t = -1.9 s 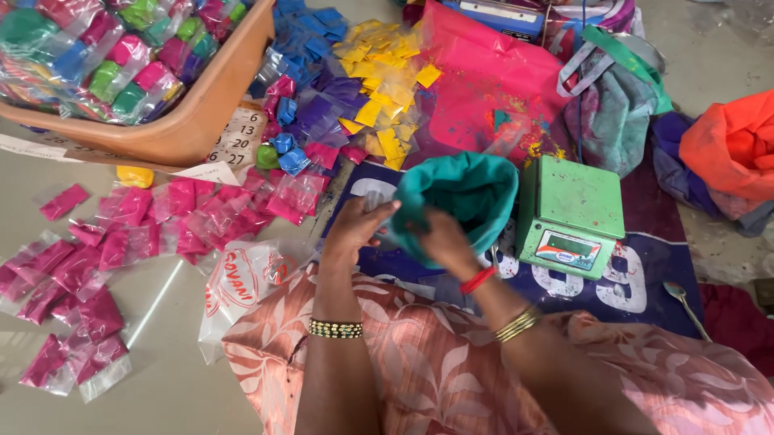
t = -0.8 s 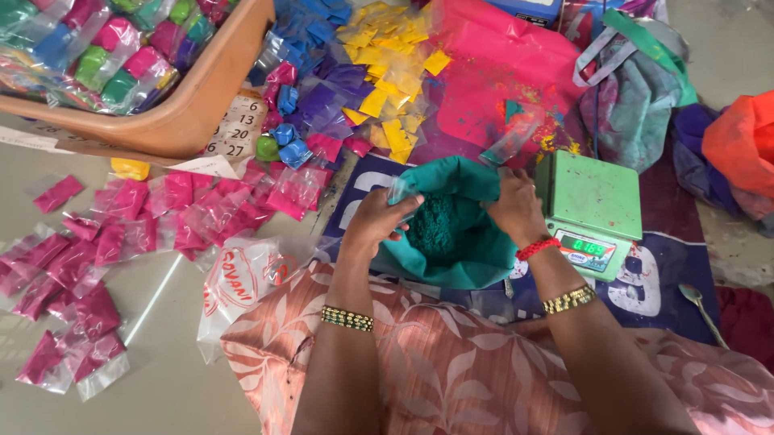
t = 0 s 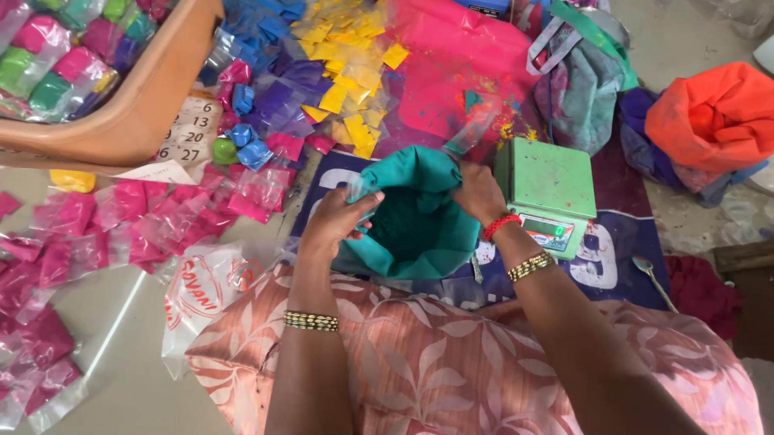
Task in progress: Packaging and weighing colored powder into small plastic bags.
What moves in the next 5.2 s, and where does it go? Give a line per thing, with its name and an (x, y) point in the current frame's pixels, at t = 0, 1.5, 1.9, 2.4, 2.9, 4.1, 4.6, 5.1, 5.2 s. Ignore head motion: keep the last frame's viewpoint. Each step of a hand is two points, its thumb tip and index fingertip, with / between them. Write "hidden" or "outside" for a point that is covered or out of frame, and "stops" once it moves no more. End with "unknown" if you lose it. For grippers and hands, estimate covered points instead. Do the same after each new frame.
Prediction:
teal cloth sack of powder: (411, 215) (431, 215) stops
metal spoon: (476, 268) (525, 253) (491, 235) (475, 218) (466, 229) (493, 211) (471, 213) (469, 221) (455, 229)
small clear plastic pouch: (358, 191) (414, 204) (418, 207) (412, 198) (407, 200) (435, 214) (438, 210) (420, 193) (419, 194)
left hand: (381, 195)/(375, 205) (433, 216)/(408, 192) (433, 220)/(415, 207) (431, 216)/(412, 190) (425, 223)/(406, 191) (440, 242)/(425, 189) (451, 239)/(431, 191) (425, 198)/(423, 181) (431, 204)/(431, 188)
right hand: (449, 186)/(454, 166) (515, 258)/(514, 256) (487, 253)/(477, 228) (478, 220)/(474, 215) (470, 230)/(462, 227) (513, 208)/(499, 208) (483, 226)/(472, 204) (492, 223)/(484, 210) (473, 230)/(464, 221)

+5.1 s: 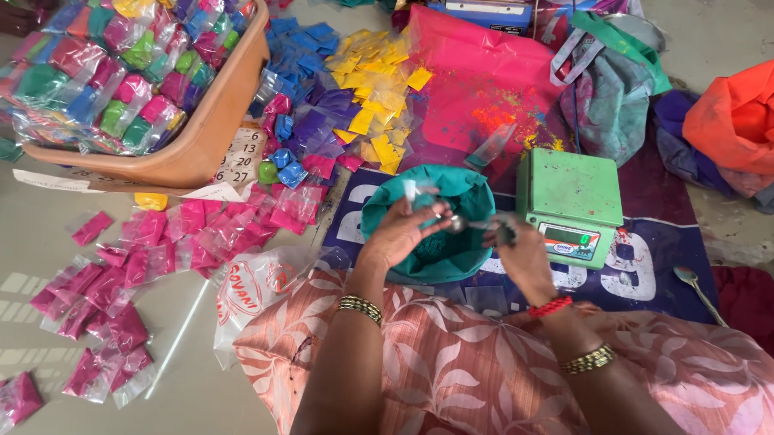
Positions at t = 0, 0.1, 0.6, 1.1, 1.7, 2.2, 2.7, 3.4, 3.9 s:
metal spoon: (476, 225) (466, 234) hidden hidden (456, 209) stops
small clear plastic pouch: (421, 198) (419, 199) (443, 219) (452, 231) (567, 181) (579, 174) (579, 174) (579, 174) (568, 160)
small clear plastic pouch: (486, 300) (486, 300) (486, 300) (486, 300) (486, 300) (486, 300) (512, 261) (509, 255) (504, 235)
left hand: (430, 204)/(430, 188) (435, 208)/(437, 194) (423, 199)/(454, 213) (435, 204)/(462, 216) (489, 252)/(476, 244) (480, 235)/(471, 227) (490, 255)/(486, 255) (485, 252)/(480, 258) (498, 252)/(486, 248)
right hand: (502, 226)/(493, 215) (485, 234)/(477, 226) (446, 216)/(445, 186) (459, 230)/(452, 205) (587, 181)/(594, 172) (490, 296)/(481, 275) (516, 260)/(516, 253) (599, 205)/(610, 197) (577, 157)/(593, 144)

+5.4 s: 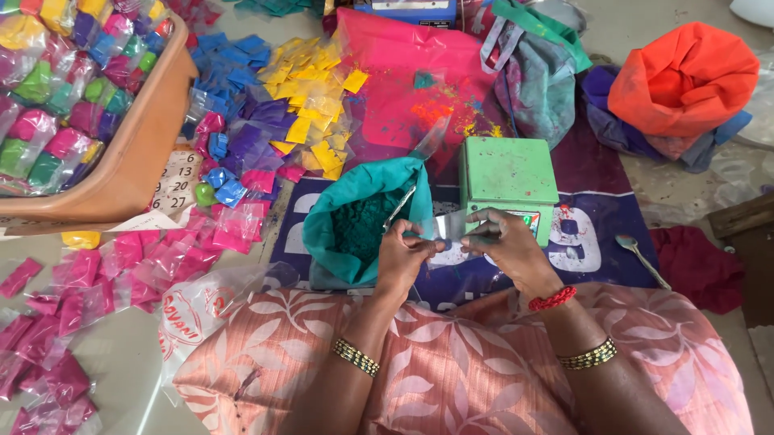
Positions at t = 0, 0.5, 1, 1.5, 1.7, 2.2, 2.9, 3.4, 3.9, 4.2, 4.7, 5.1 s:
small clear plastic pouch: (449, 230) (449, 244) (451, 231) (452, 248) (455, 246) (454, 236) (451, 248) (456, 237) (437, 247) (446, 252) (464, 251) (449, 248)
left hand: (443, 245)/(425, 235) (453, 250)/(433, 229) (430, 227)/(432, 229) (442, 243)/(441, 244) (447, 240)/(442, 226) (436, 240)/(437, 239) (439, 242)/(439, 243) (461, 240)/(448, 228) (424, 246)/(429, 230) (441, 252)/(452, 233) (472, 282)/(459, 215) (462, 266)/(445, 227)
right hand: (462, 243)/(464, 223) (463, 238)/(461, 219) (462, 241)/(460, 229) (465, 246)/(463, 234) (466, 245)/(470, 233) (470, 232)/(470, 225) (464, 252)/(468, 241) (461, 250)/(470, 239) (464, 258)/(446, 243) (456, 266)/(442, 248) (463, 257)/(461, 254) (455, 252)/(451, 235)

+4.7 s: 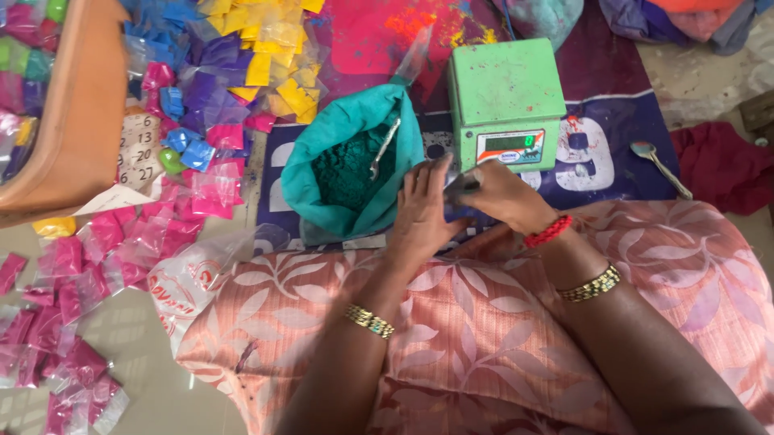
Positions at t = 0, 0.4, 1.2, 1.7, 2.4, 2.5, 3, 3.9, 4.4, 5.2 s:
metal spoon: (383, 149) (383, 149) (392, 147) (387, 150) (408, 159) (411, 151) (421, 109) (420, 123) (411, 155) (400, 158)
small clear plastic pouch: (456, 193) (427, 196) (300, 155) (257, 147) (282, 148) (294, 150) (334, 157) (277, 152) (245, 173) (487, 127)
left hand: (470, 224)/(448, 153) (458, 209)/(435, 168) (368, 158)/(339, 140) (340, 146)/(311, 139) (351, 153)/(321, 137) (356, 157)/(324, 139) (379, 172)/(348, 149) (336, 141)/(334, 134) (297, 146)/(328, 115) (430, 203)/(425, 194)
right hand: (459, 199)/(457, 195) (449, 194)/(444, 176) (401, 143)/(394, 141) (388, 151)/(382, 146) (416, 155)/(411, 151) (423, 148)/(418, 142) (436, 98)/(428, 93) (428, 126)/(417, 111) (392, 144)/(387, 121) (512, 119)/(505, 111)

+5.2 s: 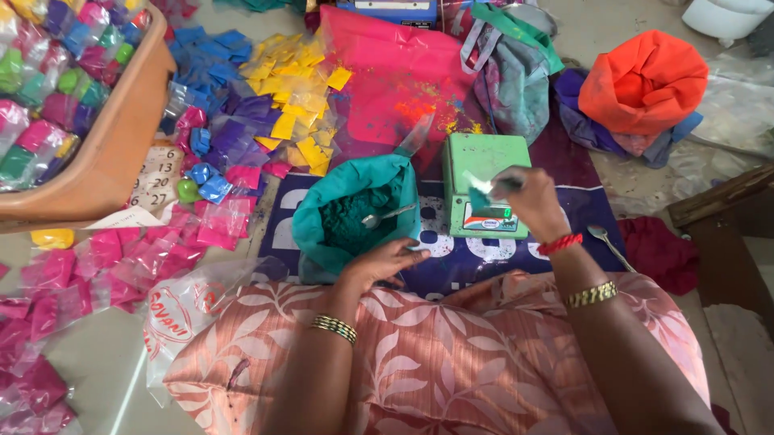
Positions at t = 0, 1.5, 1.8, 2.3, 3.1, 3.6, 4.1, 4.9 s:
metal spoon: (389, 215) (389, 215) (389, 215) (412, 222) (412, 226) (416, 220) (419, 221) (419, 213)
small clear plastic pouch: (485, 192) (523, 172) stops
left hand: (427, 252)/(419, 246) (430, 309)/(419, 324) (430, 310)/(413, 321) (421, 316)/(410, 324) (377, 382)/(377, 379) (448, 326)/(450, 324) (459, 326)/(462, 324) (444, 320)/(445, 320)
right hand: (499, 190)/(494, 183) (497, 233)/(491, 224) (434, 260)/(433, 254) (426, 216)/(428, 204) (432, 219)/(426, 214) (441, 217)/(438, 214) (450, 219)/(446, 216) (451, 214)/(448, 211)

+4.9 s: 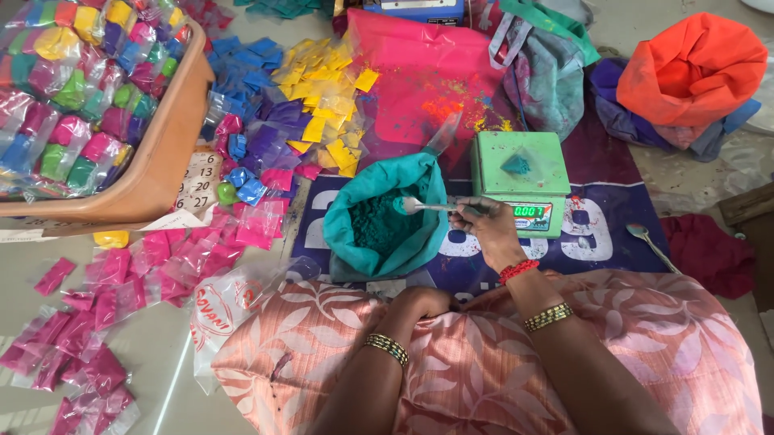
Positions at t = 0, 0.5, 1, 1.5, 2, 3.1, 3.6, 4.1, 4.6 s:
metal spoon: (431, 207) (520, 189) (579, 186) (563, 169) (585, 173) (413, 218) stops
small clear plastic pouch: (522, 164) (522, 164) (522, 164) (522, 164) (522, 164) (522, 164) (522, 164) (521, 156) (480, 124)
left hand: (456, 312)/(458, 312) (449, 313)/(453, 312) (452, 309)/(453, 314) (451, 310)/(452, 315) (446, 310)/(451, 312) (448, 317)/(452, 317) (448, 315)/(455, 317) (448, 321)/(451, 320) (438, 307)/(440, 306)
right hand: (461, 206)/(458, 203) (560, 198)/(553, 194) (604, 199)/(606, 197) (582, 186)/(580, 177) (607, 194)/(608, 189) (518, 225)/(526, 177) (603, 173)/(626, 153) (548, 156)/(573, 148) (502, 115)/(502, 100)

